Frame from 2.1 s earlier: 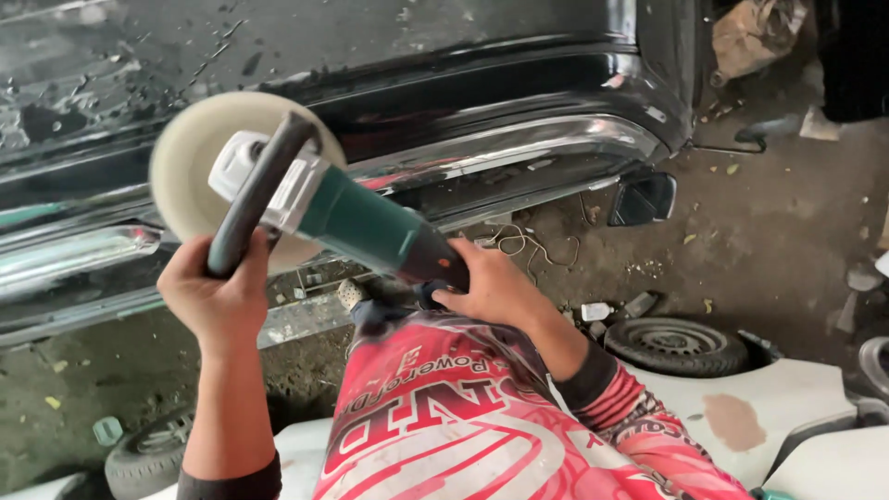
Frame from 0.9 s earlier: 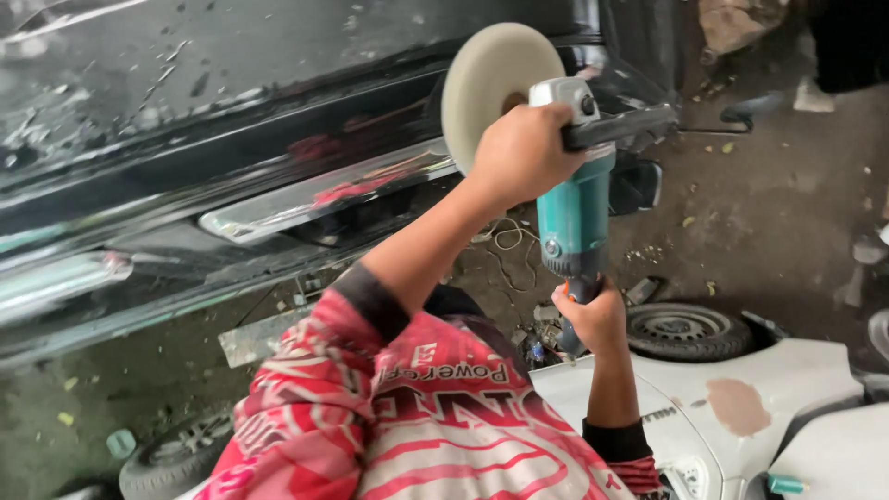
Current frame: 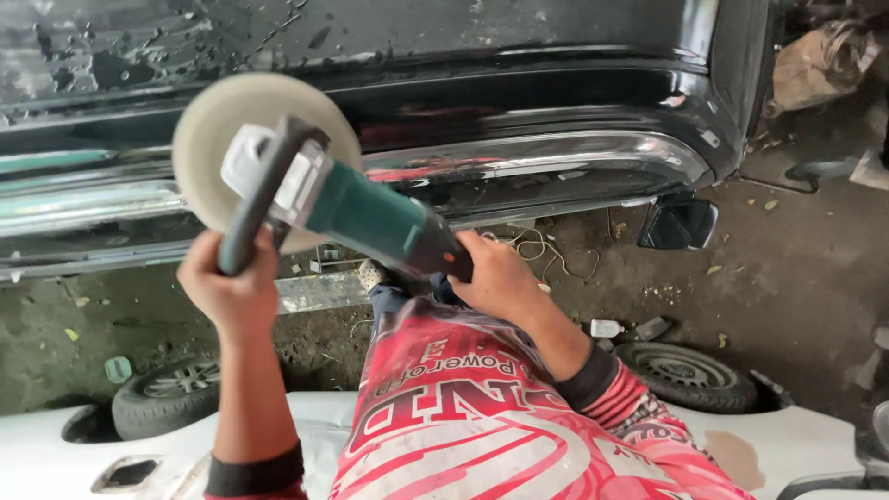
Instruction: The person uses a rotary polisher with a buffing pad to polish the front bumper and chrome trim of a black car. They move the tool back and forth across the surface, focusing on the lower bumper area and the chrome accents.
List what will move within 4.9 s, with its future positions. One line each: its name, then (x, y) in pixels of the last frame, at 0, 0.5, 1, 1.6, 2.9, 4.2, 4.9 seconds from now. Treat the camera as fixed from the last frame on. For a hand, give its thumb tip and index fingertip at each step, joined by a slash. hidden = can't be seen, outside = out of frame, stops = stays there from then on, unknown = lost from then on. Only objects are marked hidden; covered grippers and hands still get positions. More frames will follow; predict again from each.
teal rotary polisher with buffing pad: (301, 187) (481, 208) (623, 214) (548, 236) (563, 246) (494, 230) (316, 236)
left hand: (262, 231)/(255, 247) (457, 258)/(440, 254) (630, 246)/(618, 231) (547, 285)/(534, 272) (559, 295)/(544, 288) (481, 298)/(469, 292) (313, 294)/(303, 304)
right hand: (452, 277)/(456, 238) (526, 315)/(543, 294) (570, 321)/(581, 319) (552, 332)/(574, 326) (586, 349)/(609, 338) (586, 309)/(606, 289) (444, 259)/(445, 231)

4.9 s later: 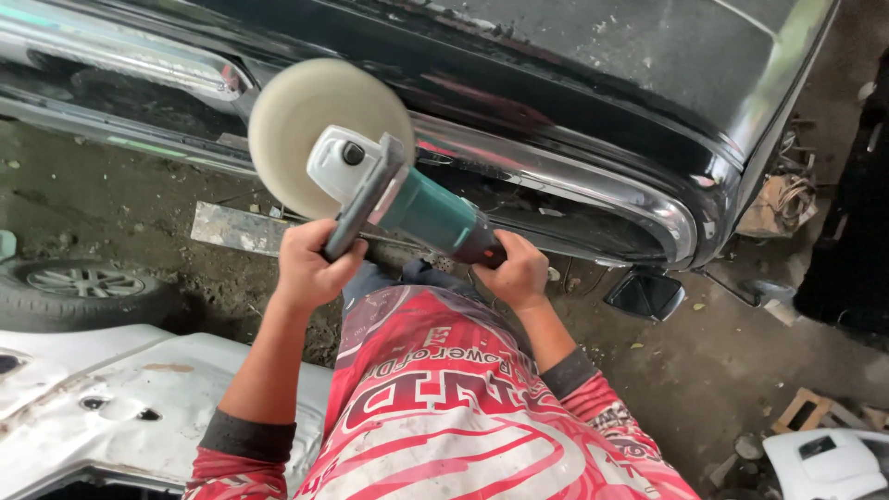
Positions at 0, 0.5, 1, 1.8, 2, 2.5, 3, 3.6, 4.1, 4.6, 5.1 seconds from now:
teal rotary polisher with buffing pad: (375, 187) (529, 230) (590, 248) (424, 191) (383, 181) (422, 197) (512, 231) (392, 177) (309, 145) (472, 186) (458, 191)
left hand: (361, 246)/(345, 252) (519, 287)/(502, 278) (584, 296)/(569, 282) (401, 254)/(396, 252) (369, 242)/(358, 244) (403, 251)/(394, 254) (490, 284)/(483, 278) (374, 236)/(370, 236) (287, 192)/(283, 197) (444, 242)/(432, 234) (416, 242)/(416, 217)
right hand: (478, 258)/(494, 233) (558, 332)/(582, 318) (582, 357)/(607, 356) (510, 275)/(530, 252) (487, 260)/(503, 234) (518, 279)/(536, 249) (565, 329)/(589, 308) (482, 259)/(502, 234) (425, 231)/(441, 204) (501, 291)/(527, 278) (484, 304)/(513, 293)

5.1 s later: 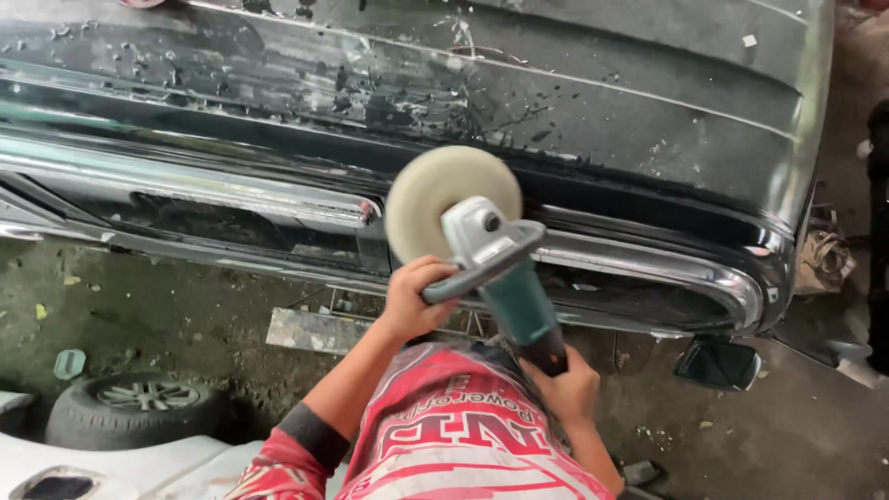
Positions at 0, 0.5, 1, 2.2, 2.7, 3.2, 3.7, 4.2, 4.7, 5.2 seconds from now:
teal rotary polisher with buffing pad: (490, 250) (336, 210) (344, 169) (383, 190) (553, 252) (554, 278) (405, 250) (531, 277) (704, 302) (544, 245)
left hand: (456, 300)/(454, 277) (293, 238)/(285, 243) (269, 166)/(264, 170) (323, 203)/(314, 211) (513, 259)/(503, 255) (526, 311)/(511, 304) (372, 289)/(361, 291) (503, 298)/(485, 299) (685, 293)/(667, 292) (486, 258)/(475, 265)
right hand: (525, 358)/(554, 345) (441, 320)/(455, 276) (437, 342)/(450, 272) (462, 350)/(484, 305) (558, 411)/(582, 386) (560, 407)/(579, 398) (486, 355)/(502, 332) (549, 411)/(566, 391) (676, 448)/(697, 437) (607, 384)/(624, 346)

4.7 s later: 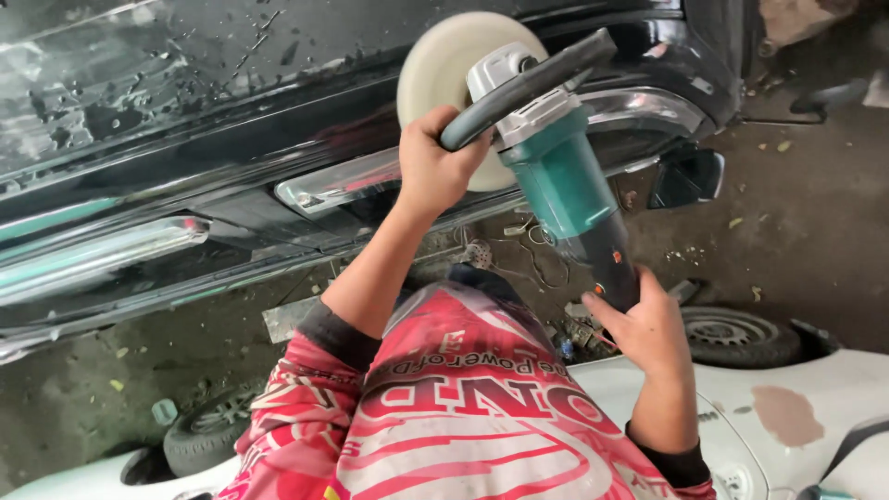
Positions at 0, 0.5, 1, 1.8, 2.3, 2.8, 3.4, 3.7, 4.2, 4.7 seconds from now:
teal rotary polisher with buffing pad: (535, 125) (285, 171) (325, 236) (575, 185) (661, 167) (489, 239) (541, 253) (654, 215) (571, 219) (402, 261)
left hand: (482, 134)/(468, 142) (228, 222)/(230, 232) (300, 295)/(299, 299) (570, 219)/(562, 205) (686, 216)/(660, 205) (432, 277)/(444, 267) (536, 276)/(526, 269) (656, 241)/(627, 240) (565, 248)/(554, 254) (396, 296)/(404, 290)
right hand: (584, 298)/(613, 273) (461, 274)/(469, 223) (465, 282)/(463, 255) (567, 314)/(581, 309) (641, 288)/(652, 284) (580, 285)/(591, 260) (621, 294)/(632, 271) (678, 304)/(696, 296) (651, 296)/(671, 276) (545, 271)/(543, 244)

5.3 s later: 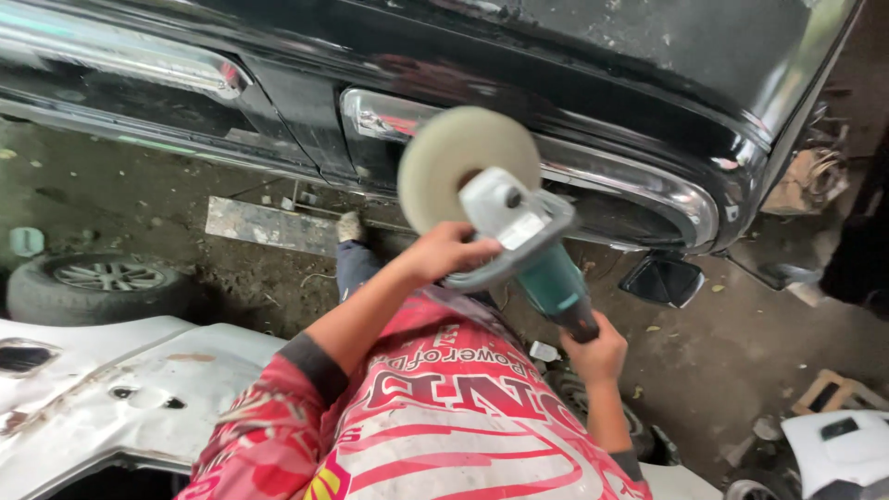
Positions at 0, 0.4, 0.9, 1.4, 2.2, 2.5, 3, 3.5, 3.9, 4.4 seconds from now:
teal rotary polisher with buffing pad: (514, 225) (531, 230) (440, 184) (369, 161) (581, 247) (600, 258) (532, 235) (379, 171) (356, 187) (474, 232)
left hand: (495, 246)/(486, 251) (510, 246)/(493, 254) (413, 205)/(416, 212) (343, 178)/(354, 185) (571, 253)/(549, 253) (597, 264)/(560, 267) (521, 246)/(501, 241) (352, 192)/(360, 192) (328, 204)/(339, 205) (447, 247)/(448, 246)
right hand: (561, 330)/(582, 311) (561, 341)/(589, 329) (512, 290)/(531, 272) (469, 254)/(486, 232) (562, 353)/(584, 354) (561, 358)/(579, 364) (531, 335)/(552, 336) (468, 264)/(485, 243) (464, 261)/(474, 244) (540, 331)/(561, 313)

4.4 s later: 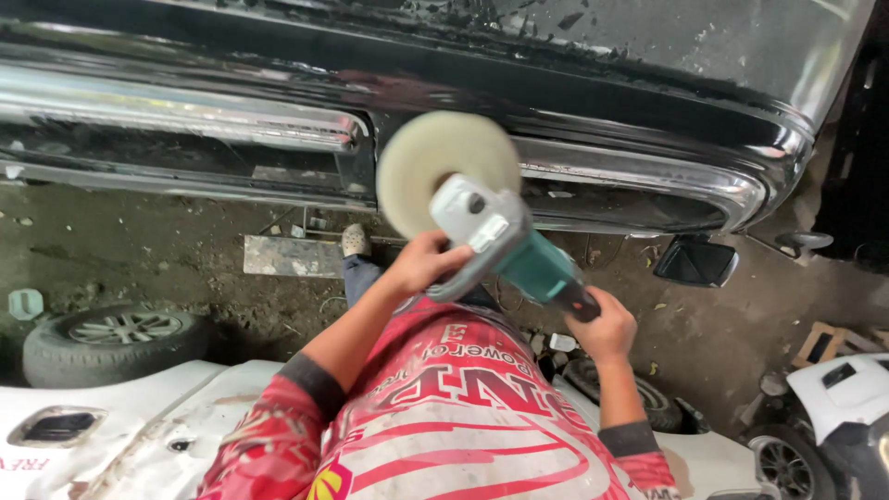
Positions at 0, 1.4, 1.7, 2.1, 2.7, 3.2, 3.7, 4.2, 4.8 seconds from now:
teal rotary polisher with buffing pad: (486, 229) (293, 209) (381, 203) (484, 217) (352, 223) (173, 206) (316, 214) (437, 235) (268, 197)
left hand: (467, 250)/(465, 248) (270, 236)/(281, 238) (353, 230)/(357, 225) (450, 244)/(445, 231) (320, 250)/(328, 243) (150, 233)/(170, 231) (290, 243)/(295, 236) (411, 260)/(407, 251) (230, 230)/(244, 222)
right hand: (566, 310)/(584, 289) (415, 271)/(423, 246) (469, 278)/(484, 255) (524, 306)/(548, 291) (448, 295)/(461, 276) (327, 251)/(331, 225) (419, 280)/(434, 255) (491, 314)/(512, 296) (382, 270)/(396, 244)

